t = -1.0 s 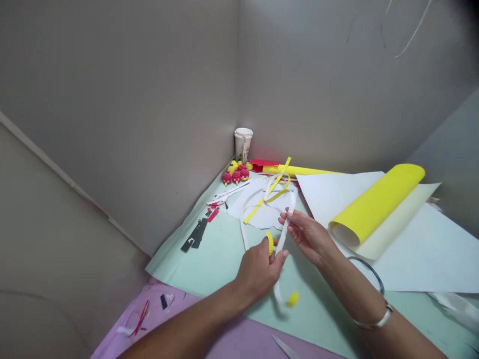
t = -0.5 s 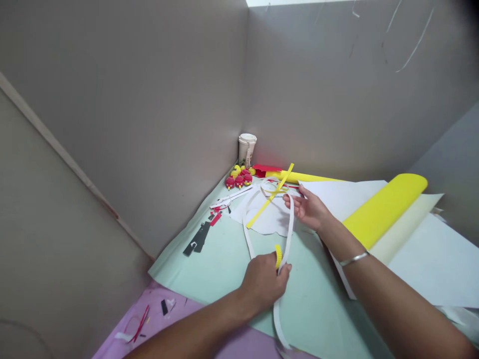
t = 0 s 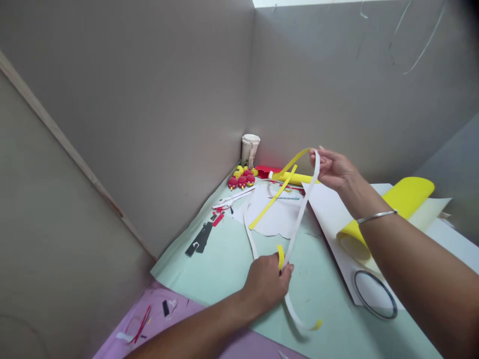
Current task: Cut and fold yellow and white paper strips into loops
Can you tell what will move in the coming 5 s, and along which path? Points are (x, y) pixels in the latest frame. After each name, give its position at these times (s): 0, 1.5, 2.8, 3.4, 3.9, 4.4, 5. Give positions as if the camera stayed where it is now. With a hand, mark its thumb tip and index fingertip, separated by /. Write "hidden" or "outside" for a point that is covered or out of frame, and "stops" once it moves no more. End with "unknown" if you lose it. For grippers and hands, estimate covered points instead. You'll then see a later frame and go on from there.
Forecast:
long curled yellow and white paper strip: (316, 165) (298, 206) (286, 204) (289, 204) (291, 208) (294, 205) (286, 209)
long white paper strip with yellow back: (253, 245) (248, 232) (197, 261) (186, 296) (169, 323) (178, 327) (225, 306)
left hand: (289, 265)/(284, 277) (284, 253)/(282, 248) (277, 267)/(278, 264) (277, 271)/(278, 266) (286, 277)/(285, 252) (293, 267)/(296, 249) (314, 283)/(312, 263)
right hand: (316, 152)/(319, 150) (286, 279)/(280, 273) (296, 252)/(289, 250) (289, 259)/(286, 252) (291, 257)/(290, 251) (298, 255)/(296, 248) (324, 241)/(323, 239)

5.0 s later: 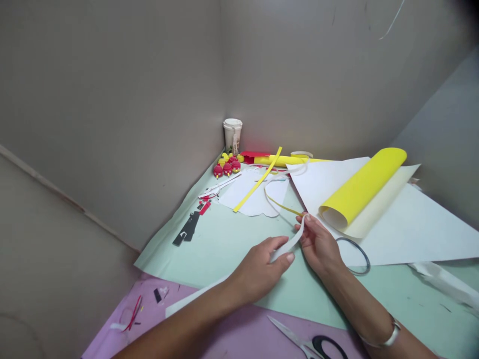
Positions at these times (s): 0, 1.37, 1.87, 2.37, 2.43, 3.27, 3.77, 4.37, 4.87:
long curled yellow and white paper strip: (268, 191) (245, 179) (221, 179) (209, 190) (209, 191) (215, 182) (214, 183) (216, 177) (215, 177)
long white paper strip with yellow back: (213, 287) (277, 285) (320, 295) (364, 305) (370, 306) hidden hidden hidden hidden
left hand: (292, 255)/(293, 238) (267, 233)/(271, 231) (267, 233)/(268, 231) (270, 232)/(269, 233) (270, 232)/(269, 233) (272, 235)/(270, 233) (275, 236)/(271, 234) (274, 236)/(269, 234) (274, 240)/(272, 235)
right hand: (304, 217)/(304, 216) (294, 225)/(292, 223) unknown

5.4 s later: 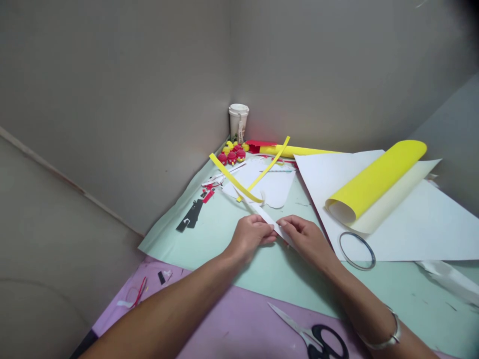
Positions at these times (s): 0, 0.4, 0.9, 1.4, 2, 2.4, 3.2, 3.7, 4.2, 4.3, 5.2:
long white paper strip with yellow back: (287, 238) (308, 256) hidden hidden hidden hidden (289, 241) hidden hidden hidden hidden
left hand: (275, 227)/(273, 225) (272, 224)/(270, 223) (273, 226)/(271, 223) (274, 227)/(271, 223) (274, 227)/(272, 223) (275, 227)/(272, 223) (267, 218)/(264, 216) (271, 223)/(268, 219) (269, 224)/(268, 221) stops
right hand: (282, 223)/(278, 229) (286, 222)/(284, 231) (278, 227)/(277, 224) (278, 227)/(276, 226) (278, 228)/(276, 226) (278, 228)/(277, 227) (282, 226)/(281, 234) (278, 230)/(273, 221) stops

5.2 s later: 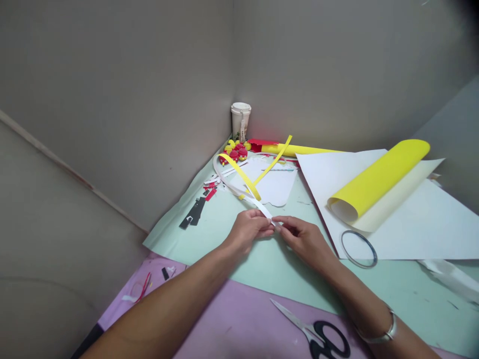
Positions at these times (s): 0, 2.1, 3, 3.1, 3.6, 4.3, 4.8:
long curled yellow and white paper strip: (222, 158) (214, 153) (220, 160) (222, 159) (224, 155) (234, 166) (235, 170)
long white paper strip with yellow back: hidden (363, 261) (356, 280) (358, 278) (388, 295) (385, 286) (379, 284)
left hand: (271, 223)/(271, 221) (253, 205)/(251, 203) (267, 225)/(266, 221) (267, 225)/(266, 220) (269, 231)/(266, 222) (274, 237)/(272, 233) (259, 243)/(265, 231)
right hand: (279, 228)/(272, 221) (390, 266)/(384, 258) (271, 226)/(261, 220) (271, 226)/(262, 219) (272, 229)/(267, 229) (275, 230)/(270, 234) (272, 233)/(267, 237)

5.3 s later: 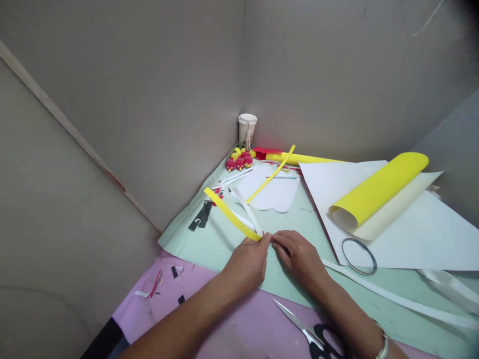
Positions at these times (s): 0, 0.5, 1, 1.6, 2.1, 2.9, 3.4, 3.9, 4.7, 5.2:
long curled yellow and white paper strip: (212, 194) (228, 187) (228, 183) (228, 186) (227, 187) (226, 188) (222, 188) stops
long white paper strip with yellow back: (382, 292) (386, 287) (384, 288) (386, 291) (389, 292) (387, 292) (374, 288) (372, 287) stops
left hand: (264, 255)/(276, 236) (264, 254)/(281, 242) (266, 254)/(279, 242) (268, 255)/(281, 240) (266, 255)/(277, 241) (263, 258)/(275, 241) (268, 262)/(274, 242) stops
right hand: (278, 243)/(270, 238) (289, 246)/(279, 239) (293, 251)/(279, 239) (294, 252)/(278, 240) (294, 252)/(277, 240) stops

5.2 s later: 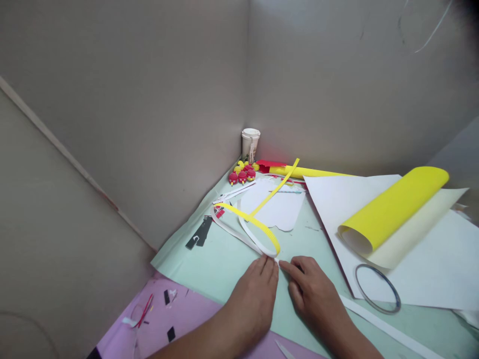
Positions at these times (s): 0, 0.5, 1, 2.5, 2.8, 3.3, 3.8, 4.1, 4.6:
long white paper strip with yellow back: (394, 334) (395, 334) (398, 336) (406, 340) (410, 342) (409, 342) (406, 340) (417, 347) (405, 336)
right hand: (297, 280)/(280, 264) (296, 280)/(281, 262) (297, 280)/(281, 262) (293, 275)/(281, 263) (293, 275)/(282, 264) (293, 275)/(281, 264) (292, 275)/(280, 264) (291, 275)/(281, 265) (372, 278)/(386, 302)

